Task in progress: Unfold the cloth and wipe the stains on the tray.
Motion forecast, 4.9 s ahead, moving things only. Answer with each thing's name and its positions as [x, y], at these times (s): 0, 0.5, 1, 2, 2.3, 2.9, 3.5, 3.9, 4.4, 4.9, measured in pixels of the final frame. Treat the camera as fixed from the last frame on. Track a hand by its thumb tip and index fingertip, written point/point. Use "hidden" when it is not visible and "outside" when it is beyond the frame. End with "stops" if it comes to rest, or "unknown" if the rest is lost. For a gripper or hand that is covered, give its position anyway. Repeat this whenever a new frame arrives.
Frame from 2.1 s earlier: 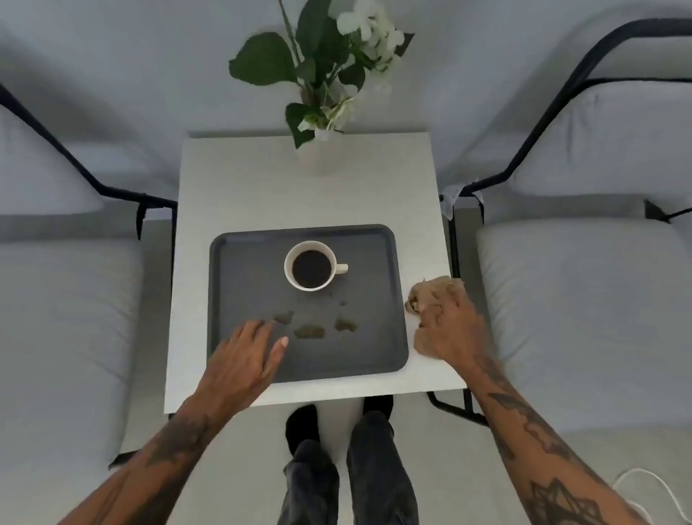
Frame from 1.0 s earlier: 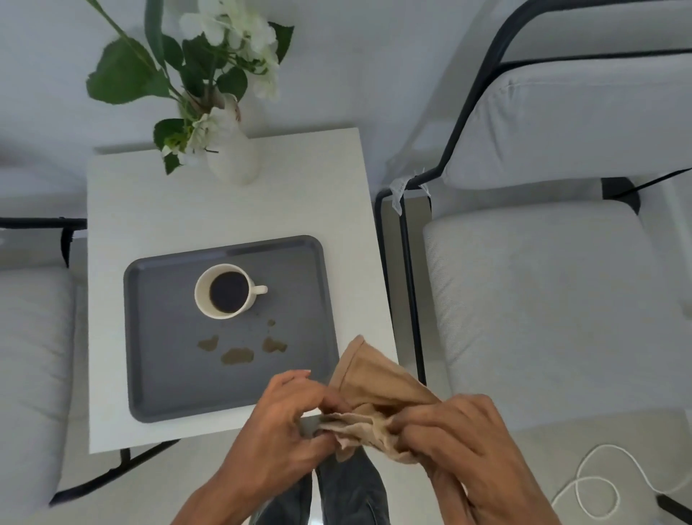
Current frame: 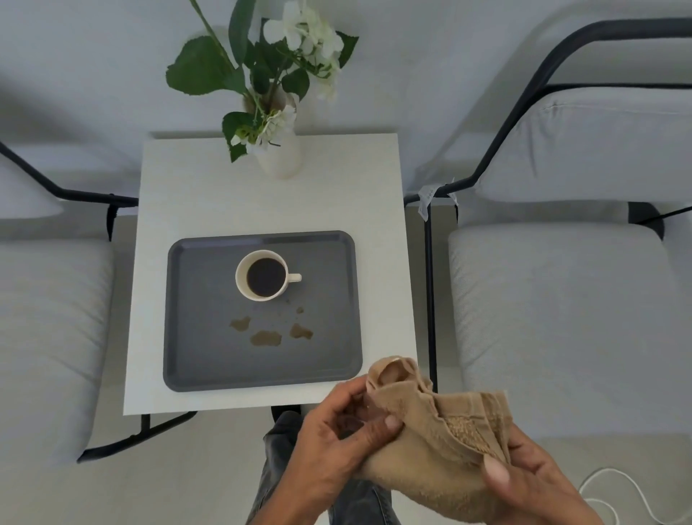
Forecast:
tan cloth: [438, 442] [439, 398] [421, 446] [389, 351] [389, 324] [394, 312] [309, 318] [290, 325] [211, 325] [269, 331]
gray plastic tray: [263, 311] [263, 311] [263, 311] [263, 311] [263, 311] [263, 311] [271, 307] [275, 305] stops
left hand: [401, 425]/[391, 389] [391, 444]/[378, 435] [392, 470]/[395, 473] [361, 405]/[367, 394] [364, 305]/[350, 299] [374, 314]/[365, 314] [335, 334]/[317, 306] [304, 340]/[294, 309] [226, 340]/[212, 309] [289, 349]/[284, 318]
right hand: [467, 440]/[433, 397] [448, 453]/[484, 360] [441, 477]/[432, 436] [427, 397]/[424, 395] [416, 301]/[433, 275] [407, 309]/[414, 306] [356, 325]/[364, 314] stops

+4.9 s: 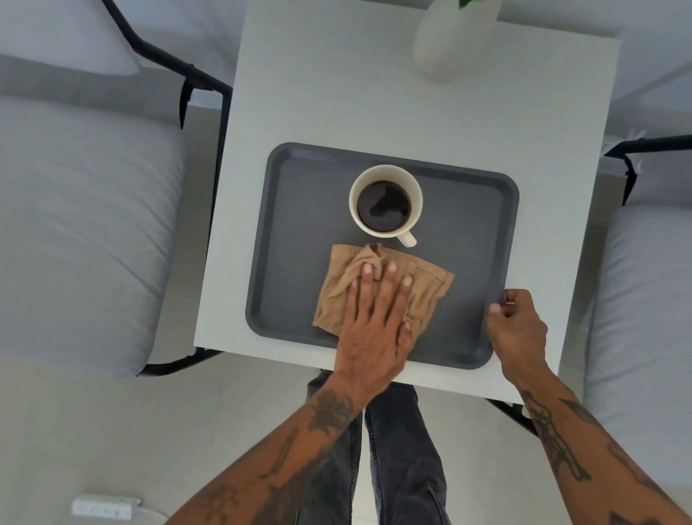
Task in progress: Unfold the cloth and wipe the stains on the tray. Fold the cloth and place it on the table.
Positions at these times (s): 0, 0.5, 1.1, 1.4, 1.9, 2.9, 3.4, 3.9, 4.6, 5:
tan cloth: [381, 290] [358, 309] [326, 318] [428, 326] [463, 359] [397, 371] [248, 369] [437, 421] [551, 349] [502, 124]
left hand: [405, 319]/[402, 278] [352, 343]/[354, 302] [365, 347]/[342, 323] [477, 393]/[449, 339] [434, 386]/[448, 362] [238, 338]/[244, 332] [211, 346]/[237, 349] [403, 412]/[412, 388] [412, 365]/[424, 355] [276, 301]/[252, 258]
right hand: [496, 304]/[498, 297] [499, 307]/[499, 299] [501, 306]/[502, 300] [501, 306]/[501, 300] [499, 306]/[500, 299] [386, 362]/[406, 349] [263, 325]/[247, 331] [475, 419]/[419, 410] [558, 328]/[546, 322] [511, 144]/[512, 157]

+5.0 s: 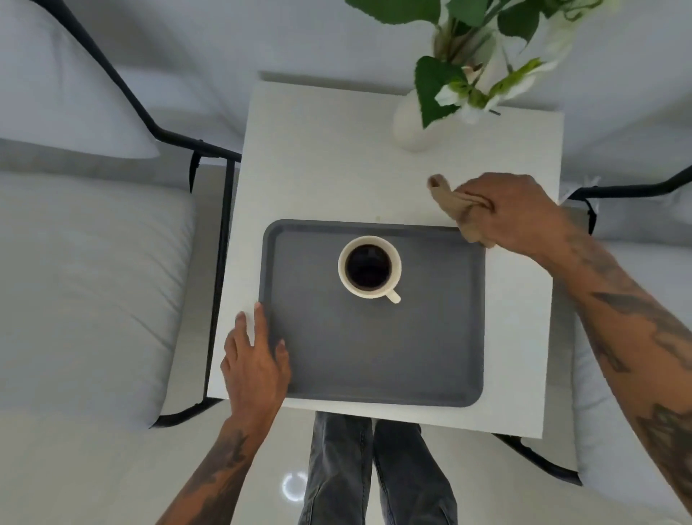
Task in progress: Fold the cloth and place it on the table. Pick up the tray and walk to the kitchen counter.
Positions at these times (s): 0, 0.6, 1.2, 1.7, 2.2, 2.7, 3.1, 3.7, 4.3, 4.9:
tan cloth: [460, 208] [419, 212] [515, 363] [526, 348] [526, 348] [526, 348] [526, 348] [526, 348] hidden hidden
gray plastic tray: [372, 312] [372, 312] [372, 312] [372, 312] [372, 312] [372, 312] [372, 312] [362, 301] [350, 322] hidden
white coffee cup: [370, 267] [370, 267] [370, 267] [363, 258] [366, 286] [364, 304] [365, 304] [365, 304] [353, 316] hidden
left hand: [282, 349]/[259, 310] [253, 341]/[248, 289] [323, 292]/[318, 234] [347, 293]/[352, 223] [366, 320]/[352, 260] [370, 340]/[346, 283] [294, 318]/[278, 284] [291, 323]/[276, 276] [200, 383]/[167, 275] unknown
right hand: [473, 213]/[475, 224] [465, 230]/[455, 221] [541, 346]/[533, 335] [366, 295]/[385, 227] [378, 314]/[380, 253] [379, 333]/[379, 269] [448, 339]/[461, 315] [440, 333]/[459, 297] [523, 377]/[552, 290] unknown

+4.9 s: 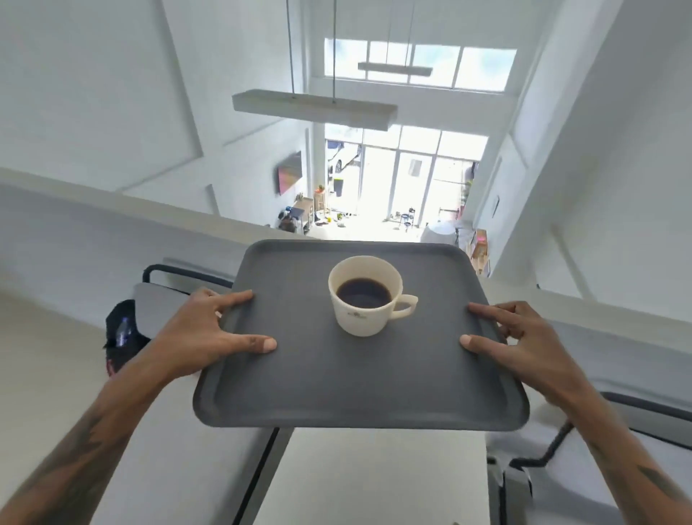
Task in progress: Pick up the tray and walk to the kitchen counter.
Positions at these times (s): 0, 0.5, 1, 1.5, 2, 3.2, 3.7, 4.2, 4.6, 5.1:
gray plastic tray: [360, 333] [319, 333] outside hidden hidden hidden hidden hidden hidden hidden
white coffee cup: [364, 297] [305, 287] outside hidden hidden hidden hidden hidden hidden hidden
left hand: [275, 344]/[254, 287] [204, 402]/[156, 338] unknown
right hand: [465, 334]/[468, 302] [425, 283]/[416, 258] outside unknown

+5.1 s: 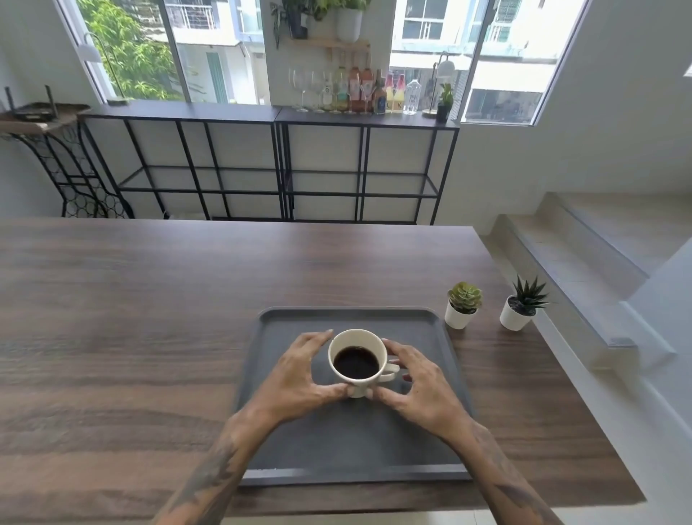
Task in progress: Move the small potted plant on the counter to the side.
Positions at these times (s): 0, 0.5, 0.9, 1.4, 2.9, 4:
light green potted succulent: [462, 305] [462, 305] [462, 305] [463, 300] outside outside
dark spiky potted succulent: [521, 306] [521, 306] [521, 306] [522, 302] [117, 321] [103, 337]
left hand: [359, 393]/[335, 331] [354, 380]/[330, 324] [462, 308]/[426, 270] [481, 320]/[439, 275] [8, 373]/outside [288, 302]/[275, 280]
right hand: [366, 394]/[376, 342] [381, 383]/[393, 327] [537, 319]/[580, 301] [505, 319]/[535, 283] [102, 339]/[115, 313] [431, 301]/[436, 280]

